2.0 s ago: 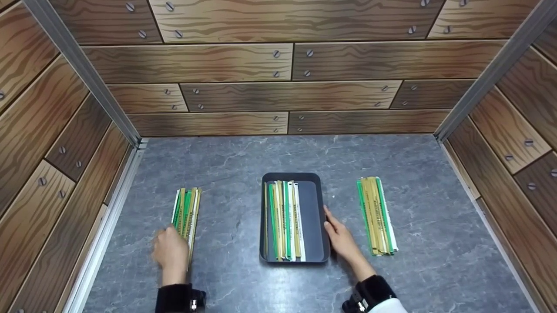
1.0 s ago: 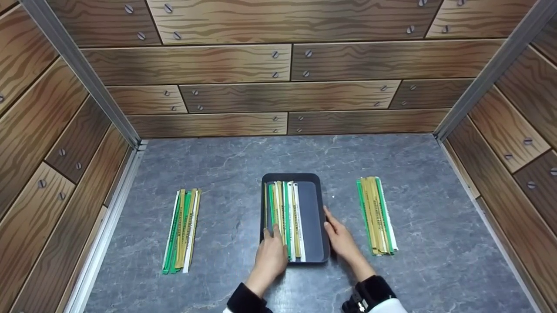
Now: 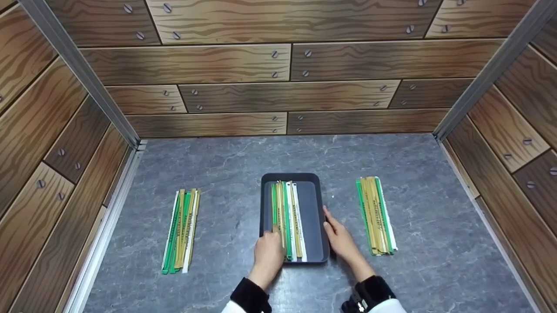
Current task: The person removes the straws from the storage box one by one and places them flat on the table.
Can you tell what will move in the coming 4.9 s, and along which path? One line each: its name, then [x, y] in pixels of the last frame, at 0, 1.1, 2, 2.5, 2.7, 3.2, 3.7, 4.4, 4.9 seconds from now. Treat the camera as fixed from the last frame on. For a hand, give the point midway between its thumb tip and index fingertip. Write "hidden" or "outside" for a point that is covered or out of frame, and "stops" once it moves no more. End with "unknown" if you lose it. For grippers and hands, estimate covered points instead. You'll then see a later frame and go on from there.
gold paper-wrapped straw: [275, 218] [280, 214] [193, 215] [187, 226] stops
left hand: [285, 237] [286, 231] [206, 230] [194, 239] [196, 239] [259, 233] [289, 238] stops

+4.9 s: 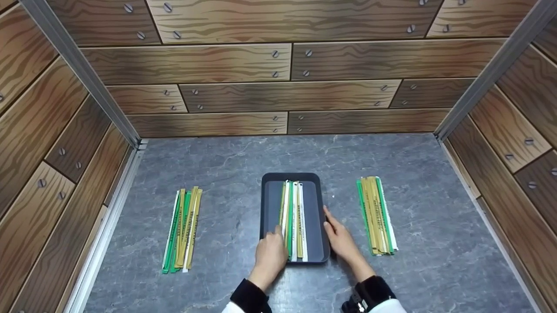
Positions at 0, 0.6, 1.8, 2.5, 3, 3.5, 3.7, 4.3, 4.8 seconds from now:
gold paper-wrapped straw: [282, 218] [282, 217] [200, 206] [183, 228] stops
left hand: [288, 237] [282, 233] [208, 232] [187, 244] [216, 233] [280, 228] [285, 231] [286, 241] [284, 241]

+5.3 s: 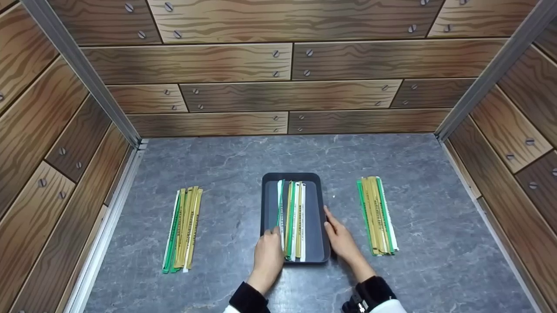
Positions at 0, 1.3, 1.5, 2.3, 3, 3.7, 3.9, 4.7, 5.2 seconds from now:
green paper-wrapped straw: [279, 217] [258, 207] [239, 207] [176, 228] stops
left hand: [286, 240] [261, 228] [243, 230] [183, 245] [211, 237] [291, 234] stops

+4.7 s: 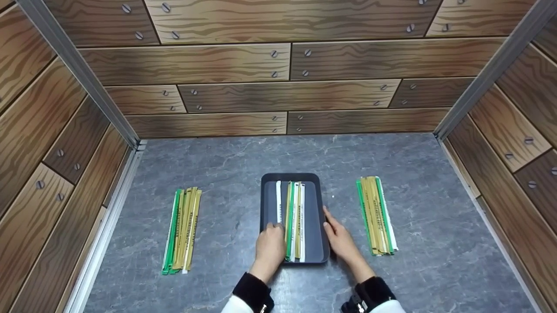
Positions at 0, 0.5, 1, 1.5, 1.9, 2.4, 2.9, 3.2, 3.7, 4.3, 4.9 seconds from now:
white paper-wrapped straw: [279, 218] [276, 219] [278, 213] [236, 210] [191, 219] [179, 227] stops
left hand: [288, 236] [287, 234] [284, 228] [245, 226] [199, 236] [186, 242] [188, 241] [209, 240] [276, 236] [295, 232] [291, 234]

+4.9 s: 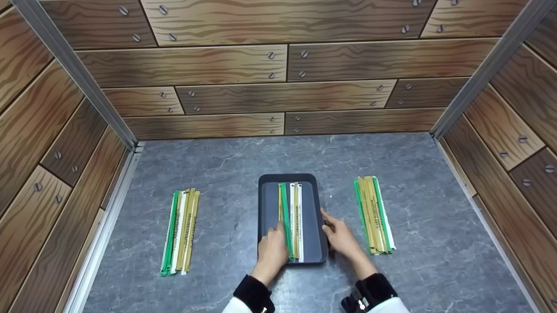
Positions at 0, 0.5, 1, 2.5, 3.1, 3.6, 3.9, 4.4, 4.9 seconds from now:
gold paper-wrapped straw: [280, 220] [275, 215] [246, 207] [194, 228] stops
green paper-wrapped straw: [286, 221] [286, 221] [286, 221] [286, 221] [288, 221] [283, 221] [281, 220] [282, 216] [262, 196]
left hand: [290, 234] [282, 231] [255, 226] [250, 231] [302, 240] [293, 243] [289, 243] [291, 239] [271, 224]

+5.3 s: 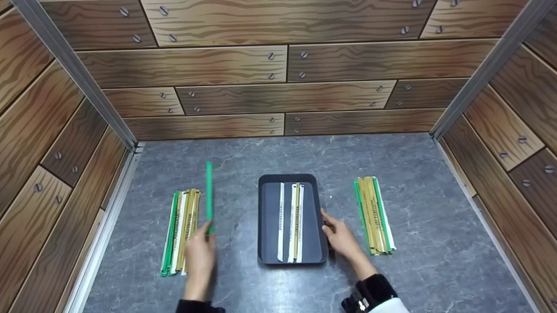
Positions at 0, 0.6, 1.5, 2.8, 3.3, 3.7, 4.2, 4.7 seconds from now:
green paper-wrapped straw: [210, 202] [178, 227] stops
white paper-wrapped straw: [281, 222] [281, 222] [281, 222] [282, 221] [287, 220] [272, 207] [218, 211] [188, 226]
left hand: [222, 229] [188, 244] [266, 230] [287, 240] [289, 242] [275, 231] [228, 233] [197, 242]

